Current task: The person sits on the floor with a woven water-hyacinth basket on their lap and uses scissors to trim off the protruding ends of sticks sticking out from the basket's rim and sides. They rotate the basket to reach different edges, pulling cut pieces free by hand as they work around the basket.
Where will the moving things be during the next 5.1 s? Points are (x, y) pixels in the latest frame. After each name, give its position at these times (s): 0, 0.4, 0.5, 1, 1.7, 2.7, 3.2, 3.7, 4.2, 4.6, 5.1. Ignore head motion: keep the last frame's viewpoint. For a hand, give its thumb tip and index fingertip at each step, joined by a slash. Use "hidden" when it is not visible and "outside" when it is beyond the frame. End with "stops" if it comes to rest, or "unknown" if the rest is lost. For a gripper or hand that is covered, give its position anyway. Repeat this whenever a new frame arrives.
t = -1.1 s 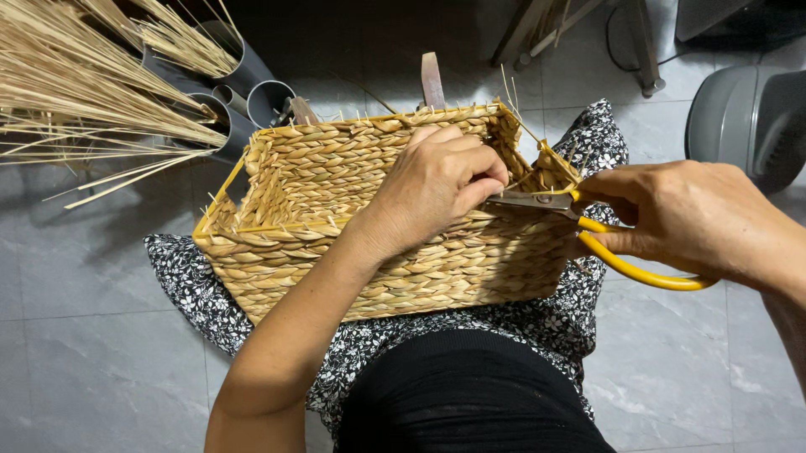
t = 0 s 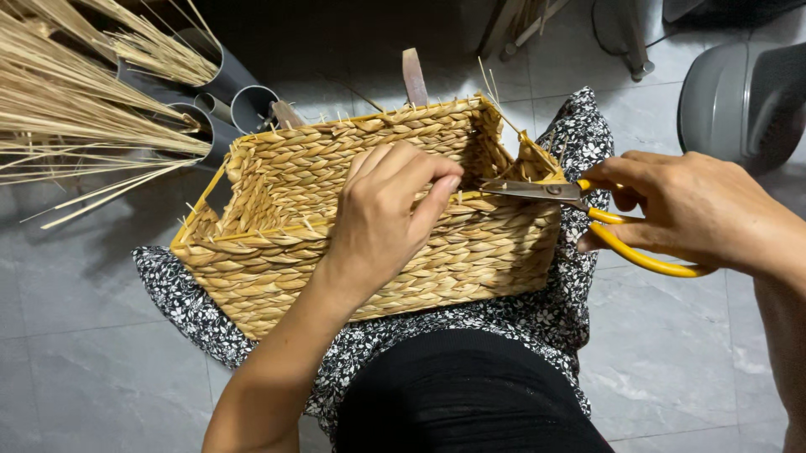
yellow-handled scissors: (594, 210) (604, 213) (600, 212) (586, 202) (337, 286) (340, 297) (460, 275) (446, 264) (483, 278) (508, 251) (516, 253)
left hand: (454, 184)/(450, 175) (356, 216)/(358, 204) (303, 221)/(302, 211) (205, 242)/(186, 219) (245, 238)/(220, 232) (224, 233)/(224, 222) (293, 225)/(274, 174) (407, 208)/(391, 212) (410, 217)/(401, 177) (474, 199)/(476, 184) (481, 204)/(486, 181)
right hand: (591, 236)/(599, 181) (596, 246)/(609, 196) (598, 247)/(616, 201) (566, 228)/(575, 179) (350, 289)/(322, 268) (356, 312)/(322, 282) (464, 293)/(447, 252) (465, 259)/(439, 241) (488, 283)/(477, 251) (519, 255)/(501, 232) (520, 265)/(516, 228)

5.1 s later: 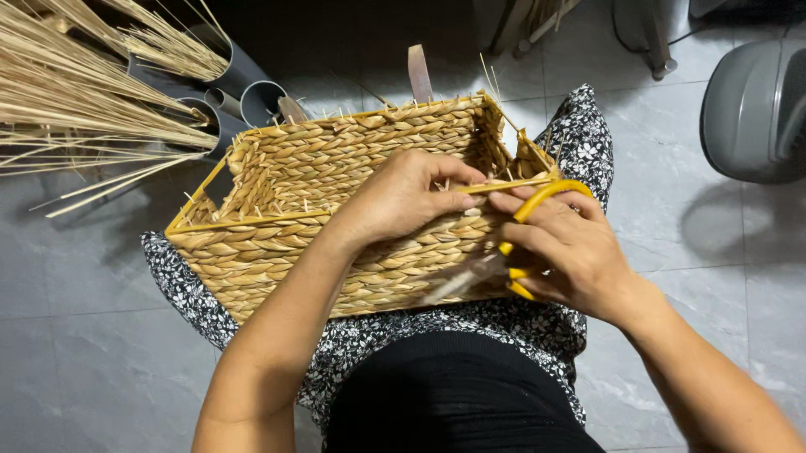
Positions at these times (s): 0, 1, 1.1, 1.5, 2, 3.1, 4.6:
rectangular woven water-hyacinth basket: (365, 209) (359, 200) (360, 194) (361, 192) (359, 179) (359, 168) (356, 159)
yellow-handled scissors: (509, 254) (558, 215) (559, 213) (562, 202) (568, 271) (534, 253) (535, 253)
left hand: (475, 203)/(482, 180) (481, 134)/(475, 115) (476, 159)/(480, 151) (480, 247)/(488, 241) (471, 217)/(461, 212) (465, 178)/(456, 180) (489, 196)/(482, 192)
right hand: (513, 267)/(509, 228) (555, 218)/(563, 191) (554, 215)/(562, 189) (559, 207)/(562, 185) (556, 287)/(570, 235) (525, 264)/(525, 219) (524, 269)/(521, 222)

